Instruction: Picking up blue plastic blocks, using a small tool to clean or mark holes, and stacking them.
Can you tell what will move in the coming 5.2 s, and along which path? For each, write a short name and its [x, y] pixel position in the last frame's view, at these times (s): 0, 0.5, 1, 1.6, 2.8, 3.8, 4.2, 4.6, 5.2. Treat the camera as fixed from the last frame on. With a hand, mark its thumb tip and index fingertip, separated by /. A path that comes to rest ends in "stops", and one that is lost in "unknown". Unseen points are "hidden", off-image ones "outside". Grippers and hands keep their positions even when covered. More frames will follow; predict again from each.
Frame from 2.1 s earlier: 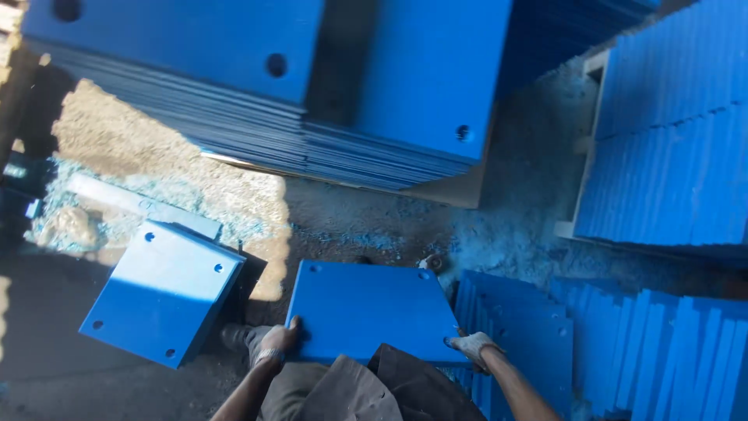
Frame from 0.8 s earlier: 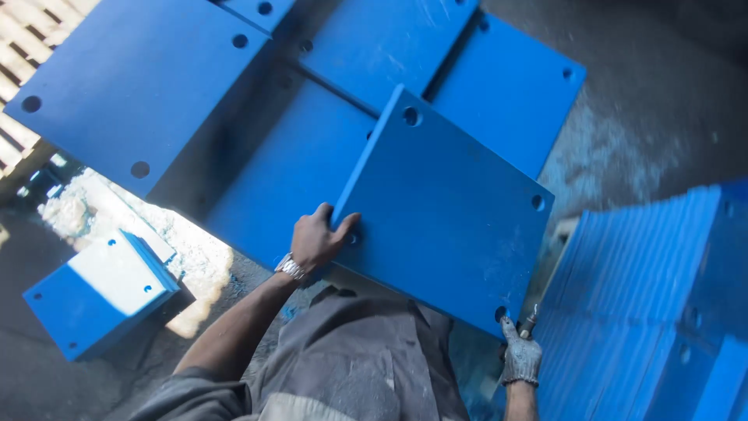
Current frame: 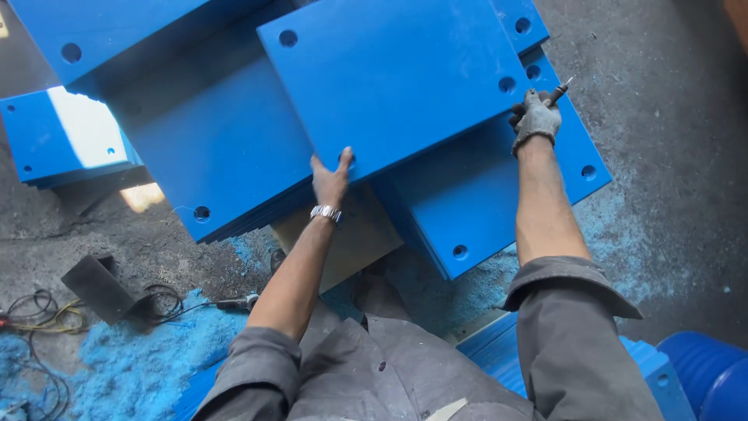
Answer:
blue plastic plate with four corner holes: [392, 76] [412, 37] [419, 27] [395, 47] hidden hidden hidden hidden hidden
small hand deburring tool: [559, 92] [474, 79] [483, 58] [361, 116] hidden outside [11, 175] [8, 170] [5, 170]
left hand: [347, 150]/[314, 154] [384, 132]/[333, 115] [387, 116]/[334, 101] [298, 260]/[298, 254] [69, 317]/[80, 320] outside/[2, 199] outside/[6, 190] stops
right hand: [528, 89]/[533, 90] [455, 86]/[488, 78] [466, 65]/[496, 69] [349, 124]/[365, 104] outside/[11, 169] outside [10, 171]/[10, 167] [7, 170]/[9, 165] [1, 169]/[10, 170]

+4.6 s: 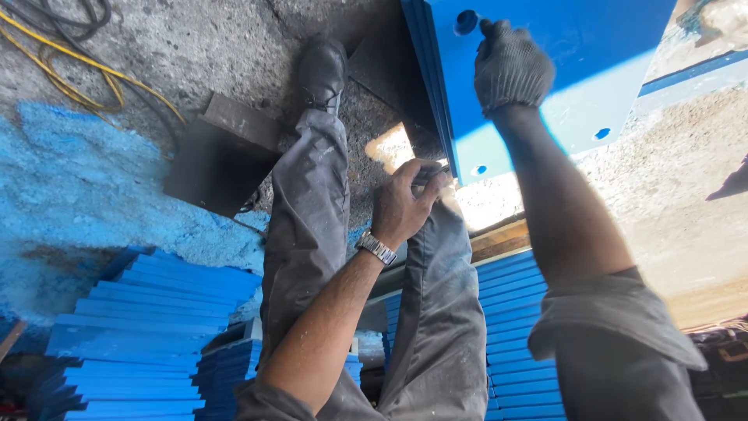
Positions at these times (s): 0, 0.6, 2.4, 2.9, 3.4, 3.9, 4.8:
blue plastic plate with four corner holes: [559, 61] [559, 61] [516, 70] [521, 69] [533, 72] [532, 63] [508, 96]
small hand deburring tool: [484, 26] [485, 30] hidden hidden hidden [683, 52] [620, 143]
left hand: [441, 182]/[434, 174] [446, 180]/[436, 175] [427, 58]/[433, 13] [441, 68]/[480, 33] [443, 71]/[487, 37] [455, 76]/[494, 31] [478, 121]/[537, 83]
right hand: [486, 40]/[499, 36] [493, 28]/[483, 46] outside/[653, 27] unknown

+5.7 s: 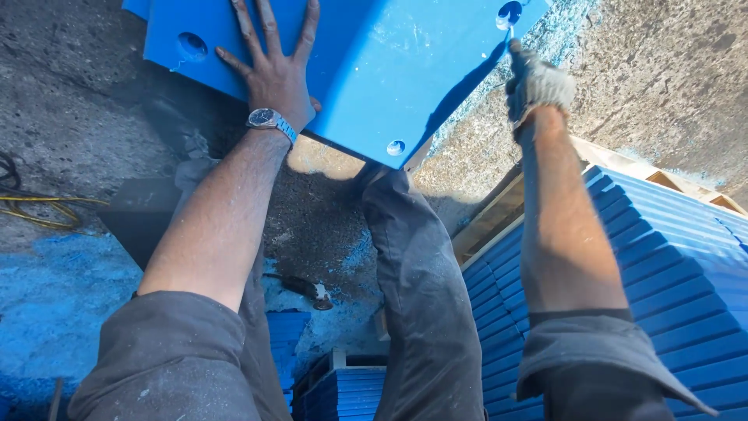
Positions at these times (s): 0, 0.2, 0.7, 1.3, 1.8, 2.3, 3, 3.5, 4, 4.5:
blue plastic plate with four corner holes: [345, 41] [357, 68] [363, 86] [358, 86] [336, 76] [338, 91] [389, 377] outside outside outside
small hand deburring tool: [513, 42] [446, 103] [412, 141] hidden hidden [418, 197] [519, 415] outside outside outside
left hand: [324, 91]/[314, 8] [318, 95]/[305, 29] [300, 99]/[296, 67] [302, 102]/[296, 55] [211, 41]/[149, 12] outside/[119, 1] [201, 351]/[179, 366] unknown
right hand: [507, 50]/[510, 68] [441, 109]/[449, 120] [391, 170]/[412, 145] [414, 142]/[407, 144] [417, 150]/[421, 153] [403, 209]/[405, 210] outside outside outside outside

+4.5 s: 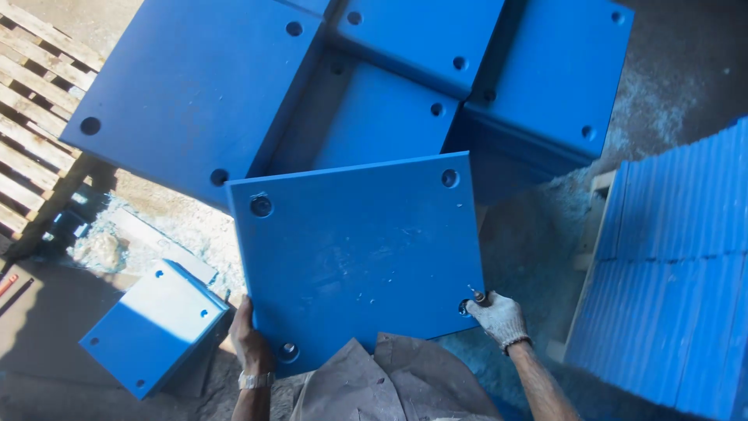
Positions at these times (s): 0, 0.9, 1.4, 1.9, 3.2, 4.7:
blue plastic plate with four corner holes: [356, 257] outside outside outside hidden hidden
blue plastic plate with four corner holes: [152, 327] [152, 327] [152, 327] [152, 327] [152, 327] [172, 338]
small hand deburring tool: [478, 296] [517, 97] [479, 58] [487, 47] hidden [219, 304]
left hand: [240, 299]/[260, 306] [402, 109]/[403, 127] [409, 62]/[387, 95] [427, 51]/[396, 81] outside [153, 388]/[145, 398]
right hand: [468, 301]/[479, 304] [498, 101]/[501, 98] [466, 65]/[493, 48] [472, 56]/[495, 47] [205, 245]/[203, 243] [215, 312]/[224, 307]

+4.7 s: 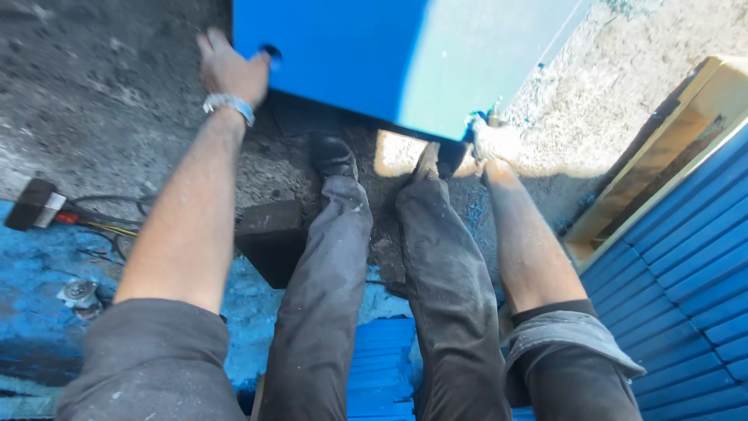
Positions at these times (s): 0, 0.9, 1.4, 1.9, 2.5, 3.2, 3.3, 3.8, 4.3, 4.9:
blue plastic plate with four corner holes: [403, 49] outside outside outside outside outside outside outside outside outside
small hand deburring tool: [491, 116] hidden hidden outside outside outside outside outside outside outside
left hand: [263, 49]/[223, 28] [376, 367]/[335, 336] outside outside outside outside outside outside outside outside
right hand: [475, 115]/[482, 122] outside outside outside outside outside outside outside outside outside

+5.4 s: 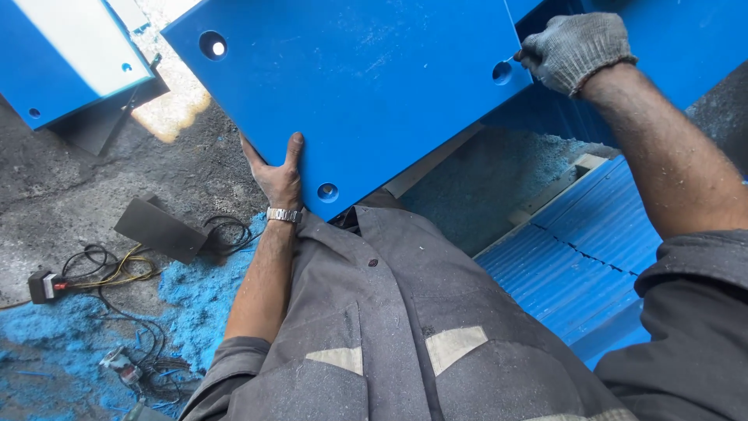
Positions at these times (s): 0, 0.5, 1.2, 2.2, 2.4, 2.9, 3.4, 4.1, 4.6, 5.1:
blue plastic plate with four corner holes: [351, 70] [352, 70] [359, 82] [341, 74] [340, 69] [326, 72] [334, 78] [354, 76] [378, 101] [375, 104]
small hand deburring tool: [519, 56] [521, 75] [509, 94] [225, 50] [222, 39] [218, 26] [256, 84] [307, 162] [334, 171] [343, 183]
left hand: [300, 140]/[239, 128] [300, 141]/[241, 130] [299, 138]/[239, 126] [244, 87]/[215, 78] [242, 86]/[213, 76] [241, 84]/[220, 78] [248, 84]/[208, 74] [268, 111]/[276, 109] [296, 118]/[301, 108] [300, 117]/[307, 114]
right hand: [526, 63]/[531, 47] [524, 79]/[537, 79] [516, 85]/[536, 71] [227, 49]/[233, 30] [226, 42]/[242, 23] [221, 30]/[234, 15] [230, 63]/[244, 45] [311, 171]/[326, 150] [335, 183]/[351, 167] [337, 188]/[364, 193]

